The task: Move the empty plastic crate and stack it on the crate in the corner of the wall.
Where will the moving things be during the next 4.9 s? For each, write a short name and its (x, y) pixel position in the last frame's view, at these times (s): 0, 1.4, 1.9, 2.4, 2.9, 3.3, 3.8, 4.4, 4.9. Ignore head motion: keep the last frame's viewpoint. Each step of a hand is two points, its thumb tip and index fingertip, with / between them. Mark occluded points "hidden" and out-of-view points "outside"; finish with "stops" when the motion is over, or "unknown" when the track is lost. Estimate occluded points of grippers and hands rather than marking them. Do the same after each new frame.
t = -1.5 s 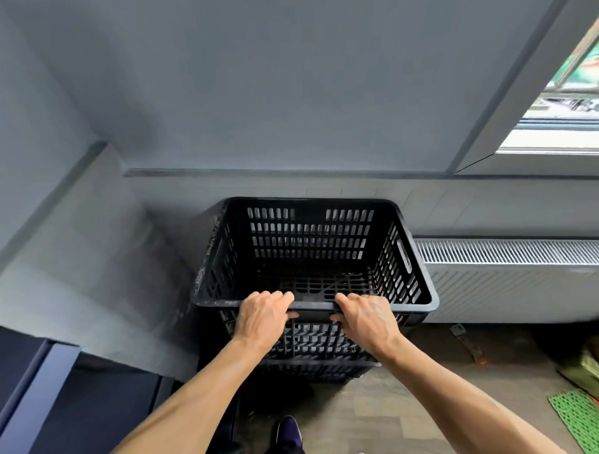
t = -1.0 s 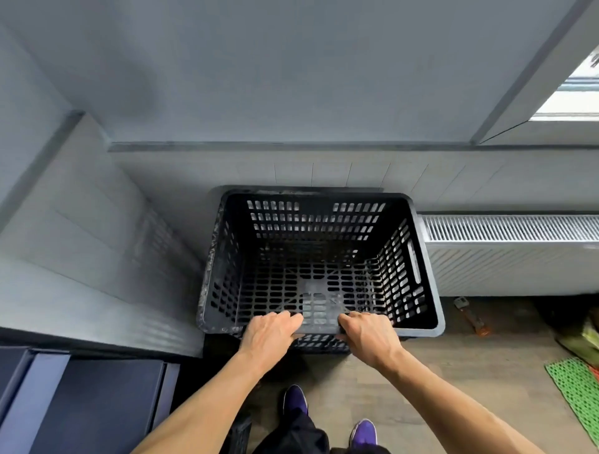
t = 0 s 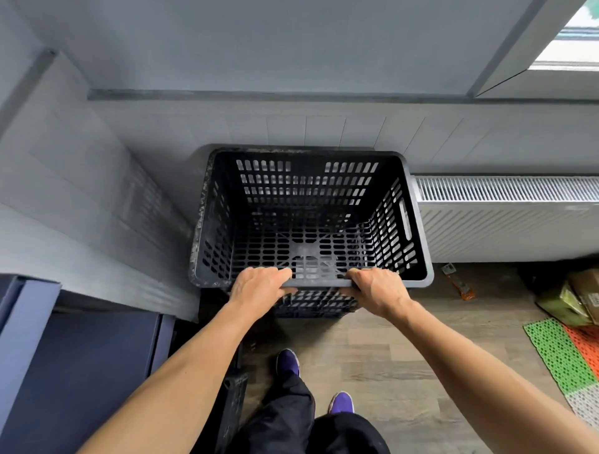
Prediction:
large black slotted crate with rounded rim: (311, 227) (313, 238) (314, 240) (315, 238) (313, 239) (307, 234) (309, 233) stops
left hand: (297, 286)/(284, 277) (302, 281)/(311, 270) (312, 291)/(302, 289) (307, 284)/(293, 280) (286, 283)/(281, 277) (282, 282)/(275, 274) (284, 276)/(282, 269) (286, 281)/(277, 278) (285, 283)/(279, 277)
right hand: (340, 285)/(355, 281) (357, 290)/(374, 279) (351, 287)/(364, 277) (350, 284)/(367, 279) (360, 284)/(365, 280) (358, 282)/(361, 276) (357, 282)/(362, 273) (359, 282)/(366, 275) (359, 284)/(367, 277)

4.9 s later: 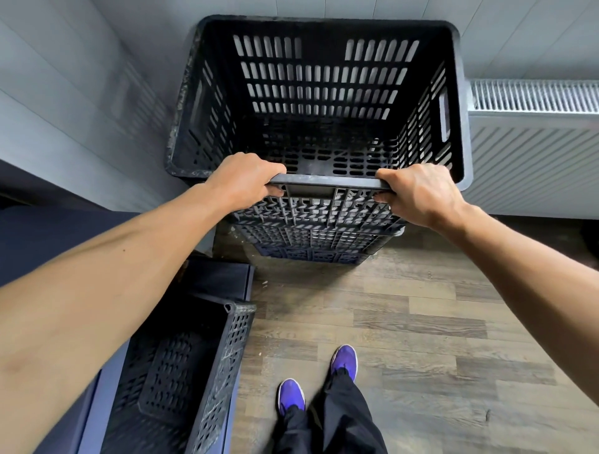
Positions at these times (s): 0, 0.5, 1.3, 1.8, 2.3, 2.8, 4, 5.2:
large black slotted crate with rounded rim: (320, 122) (317, 120) (316, 122) (317, 119) (316, 119) (317, 119) (314, 106) (319, 125)
left hand: (283, 186)/(276, 180) (283, 182)/(274, 173) (283, 186)/(271, 181) (288, 184)/(273, 184) (287, 186)/(271, 187) (292, 188)/(273, 189) (234, 100)/(230, 73) (204, 72)/(191, 11)
right hand: (376, 192)/(387, 184) (377, 187)/(387, 179) (375, 193)/(385, 185) (374, 183)/(385, 185) (374, 184)/(387, 188) (358, 189)/(372, 185) (311, 105)/(318, 113) (278, 58)/(266, 18)

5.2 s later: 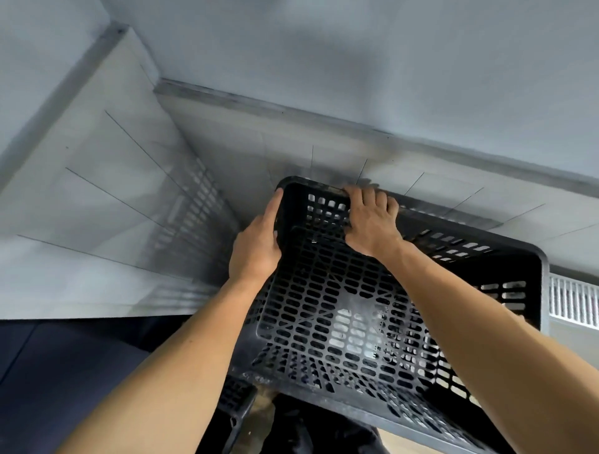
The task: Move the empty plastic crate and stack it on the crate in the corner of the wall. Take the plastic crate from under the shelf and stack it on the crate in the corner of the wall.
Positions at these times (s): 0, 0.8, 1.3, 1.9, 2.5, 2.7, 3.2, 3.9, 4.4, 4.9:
black crate with corner posts and emblem: (227, 412) (227, 412) (227, 412) (227, 412) (227, 412) (227, 412) (227, 412) (227, 412) (227, 412) (173, 438)
left hand: (273, 235)/(277, 188) (278, 236)/(277, 187) (285, 229)/(276, 189) (290, 315)/(282, 280) outside/(266, 450) outside outside outside outside outside
right hand: (352, 231)/(348, 188) (335, 240)/(347, 182) (343, 247)/(356, 188) (352, 332)/(353, 278) outside/(331, 432) outside outside outside outside outside

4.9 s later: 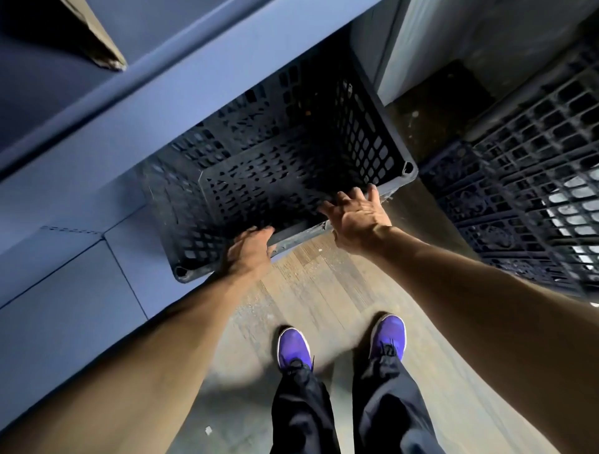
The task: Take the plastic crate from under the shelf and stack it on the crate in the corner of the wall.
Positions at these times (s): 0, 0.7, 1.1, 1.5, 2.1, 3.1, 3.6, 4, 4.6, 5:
black crate with corner posts and emblem: (276, 173) (286, 238) outside hidden hidden hidden hidden hidden hidden hidden
left hand: (271, 241)/(271, 227) (268, 306)/(259, 286) (288, 428)/(291, 371) outside unknown
right hand: (338, 227)/(316, 200) (339, 279)/(346, 260) (411, 437)/(438, 425) outside unknown

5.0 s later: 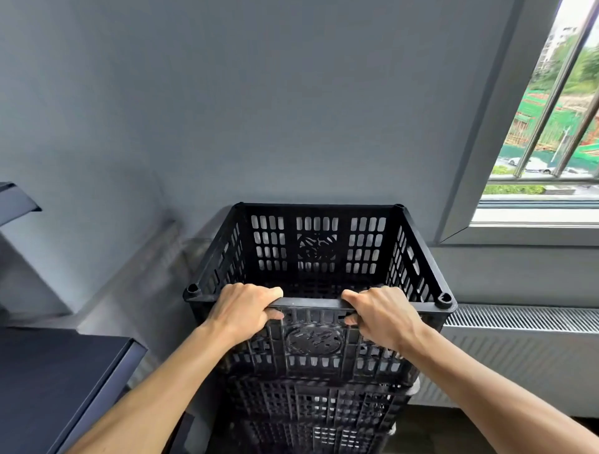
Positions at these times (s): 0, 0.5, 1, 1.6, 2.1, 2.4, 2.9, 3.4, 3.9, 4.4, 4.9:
black crate with corner posts and emblem: (318, 290) (313, 288) (318, 295) (318, 296) (318, 295) (318, 296) (313, 298) (317, 298) (325, 276) stops
left hand: (285, 308)/(266, 302) (287, 310)/(270, 303) (290, 314)/(278, 305) (285, 311)/(269, 310) (286, 313)/(272, 304) (287, 311)/(273, 305) (276, 297)/(276, 296) (236, 254)/(238, 240) (243, 234)/(235, 207) (232, 236)/(231, 208) (230, 238)/(230, 211)
right hand: (344, 312)/(349, 299) (342, 316)/(351, 307) (346, 323)/(360, 318) (348, 322)/(358, 319) (349, 319)/(359, 316) (348, 320)/(359, 317) (310, 327)/(342, 317) (282, 255)/(281, 251) (296, 221)/(288, 204) (301, 236)/(285, 200) (294, 241)/(284, 199)

